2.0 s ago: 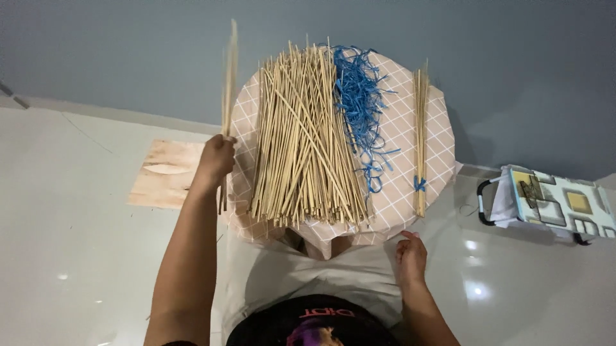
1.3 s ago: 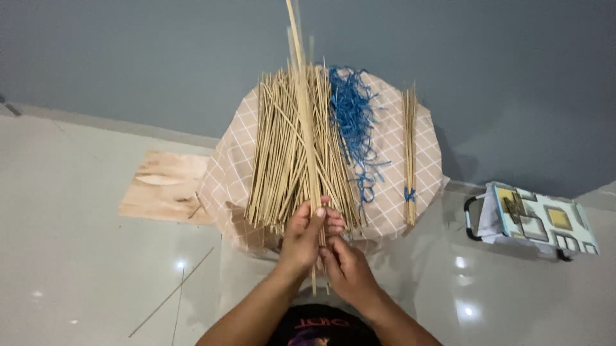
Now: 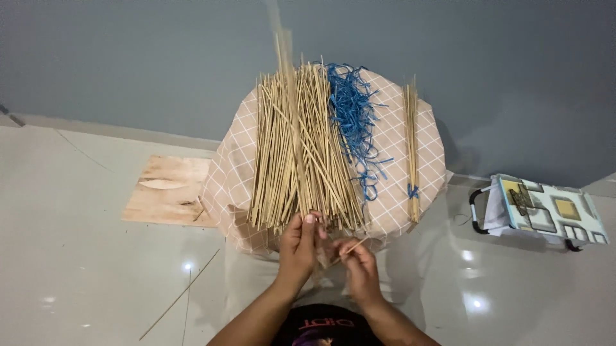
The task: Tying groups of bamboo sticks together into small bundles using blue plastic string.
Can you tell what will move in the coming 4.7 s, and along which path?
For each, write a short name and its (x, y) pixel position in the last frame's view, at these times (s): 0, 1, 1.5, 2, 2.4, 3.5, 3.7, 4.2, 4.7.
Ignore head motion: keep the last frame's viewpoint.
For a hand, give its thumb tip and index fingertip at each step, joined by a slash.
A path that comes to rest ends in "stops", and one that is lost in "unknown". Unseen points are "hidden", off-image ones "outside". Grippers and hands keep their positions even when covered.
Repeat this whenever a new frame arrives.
bundle of bamboo sticks: (296, 149) (307, 162) (313, 162) (307, 172) (355, 159) (297, 172) (319, 166) (493, 148) (483, 134)
left hand: (312, 219)/(323, 217) (320, 224)/(331, 216) (322, 224)/(332, 213) (316, 222)/(327, 210) (319, 224)/(330, 210) (327, 230)/(334, 231) (330, 233)/(335, 246) (242, 172)/(242, 173) (258, 175)/(253, 173)
right hand: (345, 257)/(341, 258) (327, 259)/(319, 248) (325, 261)/(320, 257) (338, 253)/(333, 246) (328, 259)/(324, 250) (318, 280)/(313, 274) (323, 276)/(311, 264) (423, 165)/(406, 190) (394, 180)/(387, 201)

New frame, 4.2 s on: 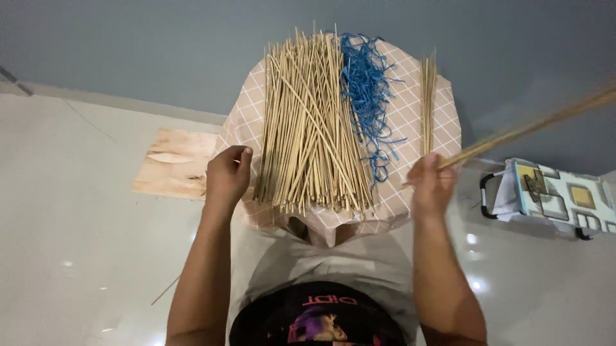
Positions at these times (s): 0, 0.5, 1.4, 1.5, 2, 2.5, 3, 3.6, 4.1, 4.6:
bundle of bamboo sticks: (515, 133) (504, 118) (524, 128) (519, 145) (489, 121) (509, 157) (535, 157) (503, 128) (476, 105) (403, 131)
left hand: (248, 152)/(248, 153) (265, 155)/(259, 154) (261, 164)/(269, 170) (289, 187)/(299, 182) (333, 211)/(341, 209) (327, 212)/(339, 204) (293, 188)/(290, 189) (259, 149)/(253, 145) (236, 132)/(237, 132) (333, 209)/(330, 193)
right hand: (437, 150)/(417, 175) (405, 165)/(396, 186) (412, 171)/(393, 177) (398, 179)/(378, 178) (384, 193)/(367, 191) (392, 196)/(380, 197) (476, 167)/(456, 169) (416, 149)/(410, 146) (408, 157)/(395, 171) (343, 227)/(342, 237)

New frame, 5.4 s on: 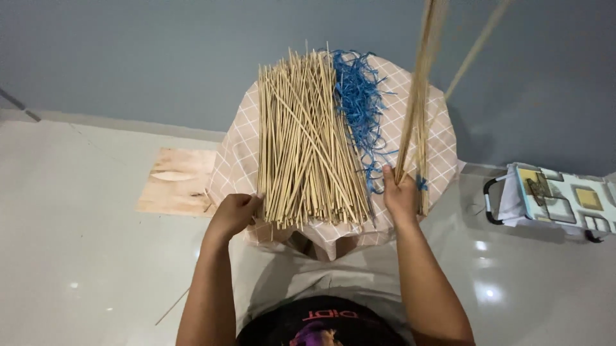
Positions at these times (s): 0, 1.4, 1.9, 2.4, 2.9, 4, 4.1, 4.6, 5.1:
bundle of bamboo sticks: (418, 86) (453, 113) (494, 143) (478, 130) (497, 152) (486, 146) (482, 129) (438, 94) (208, 159)
left hand: (257, 200)/(259, 214) (246, 192)/(248, 200) (350, 226)/(351, 233) (347, 226)/(352, 237) (345, 227)/(352, 235) (360, 243)/(356, 240) (359, 245)/(356, 240) (354, 242)/(352, 236) (281, 183)/(292, 212)
right hand: (386, 168)/(386, 186) (402, 170)/(390, 187) (362, 204)/(357, 218) (358, 206)/(353, 205) (356, 208)/(358, 211) (380, 203)/(375, 198) (413, 183)/(398, 194) (393, 172)/(391, 192) (335, 253)/(333, 245)

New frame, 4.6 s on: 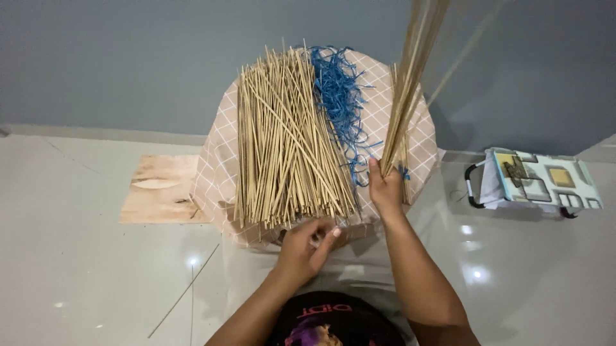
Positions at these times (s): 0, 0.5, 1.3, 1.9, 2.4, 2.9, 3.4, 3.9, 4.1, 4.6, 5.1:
bundle of bamboo sticks: (409, 82) (181, 161) (179, 203) (169, 189) (224, 249) (230, 257) (253, 238) (252, 236) (263, 225) (293, 214) (269, 234)
piece of blue plastic string: hidden hidden hidden hidden hidden hidden (359, 96) (384, 46) (372, 111) (329, 194) (343, 214)
left hand: (336, 233)/(334, 227) (259, 180)/(273, 208) (244, 191)/(261, 219) (267, 221)/(277, 248) (330, 251)/(337, 229) (301, 227)/(287, 230) (287, 222)/(280, 221) (298, 216)/(288, 219) (317, 207)/(307, 220) (351, 199)/(369, 171) (343, 230)/(341, 234)
right hand: (372, 161)/(372, 181) (319, 245)/(317, 238) (358, 209)/(353, 191) (315, 252)/(312, 266) (329, 249)/(332, 245) (340, 190)/(338, 173) (360, 97)/(359, 97) (394, 49)/(393, 47) (370, 104)/(367, 99) (364, 205)/(357, 202) (399, 230)/(377, 222)

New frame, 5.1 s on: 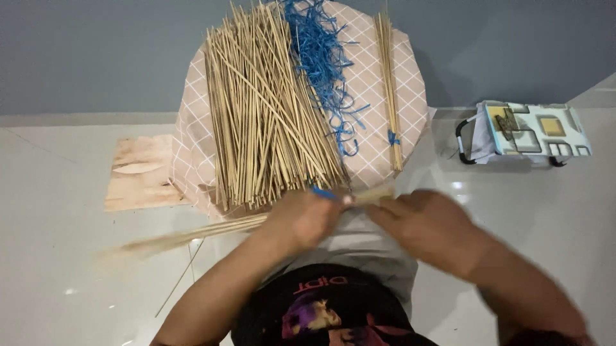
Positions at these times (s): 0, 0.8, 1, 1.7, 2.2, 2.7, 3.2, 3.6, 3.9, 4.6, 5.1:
bundle of bamboo sticks: (255, 223) (252, 255) (249, 274) (255, 113) (309, 110) (291, 140) (296, 141) (295, 147) stops
piece of blue plastic string: (332, 197) (342, 233) (316, 229) (370, 239) (351, 203) (319, 186) (316, 186) (315, 190) (315, 206) stops
left hand: (333, 214)/(332, 218) (350, 247)/(342, 252) (325, 254)/(321, 263) (360, 237)/(368, 215) (343, 234)/(346, 206) (315, 200)/(314, 193) (313, 198)/(316, 186) (315, 198)/(317, 193) (310, 204)/(292, 196) (310, 212)/(310, 199) (311, 209)/(309, 205)
right hand: (393, 211)/(368, 204) (371, 236)/(367, 236) (346, 238)/(350, 230) (358, 247)/(350, 241) (347, 219)/(342, 217) (327, 203)/(319, 199) (323, 192)/(322, 185) (321, 198)/(316, 188) (321, 197)/(318, 196) (324, 200)/(315, 198) (321, 202)/(312, 200)

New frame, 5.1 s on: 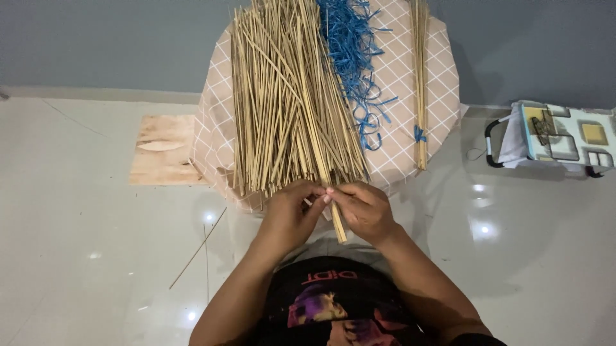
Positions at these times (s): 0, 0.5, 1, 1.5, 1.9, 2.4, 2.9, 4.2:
bundle of bamboo sticks: (315, 136) (313, 139) (314, 138) (318, 142) (342, 116) (446, 53) (468, 55) (414, 86)
piece of blue plastic string: (330, 195) (328, 194) (334, 190) (339, 196) (351, 213) (391, 147) (459, 122) (428, 135)
left hand: (326, 199)/(325, 195) (320, 200)/(324, 195) (313, 196)/(317, 192) (335, 180)/(330, 188) (350, 202)/(355, 190) (324, 204)/(323, 185) (311, 206)/(315, 188) (229, 130)/(218, 132)
right hand: (337, 193)/(327, 190) (340, 194)/(329, 189) (358, 187)/(351, 188) (359, 196)/(354, 194) (345, 229)/(340, 210) (384, 146)/(387, 132) (460, 132)/(465, 115) (420, 200)/(417, 197)

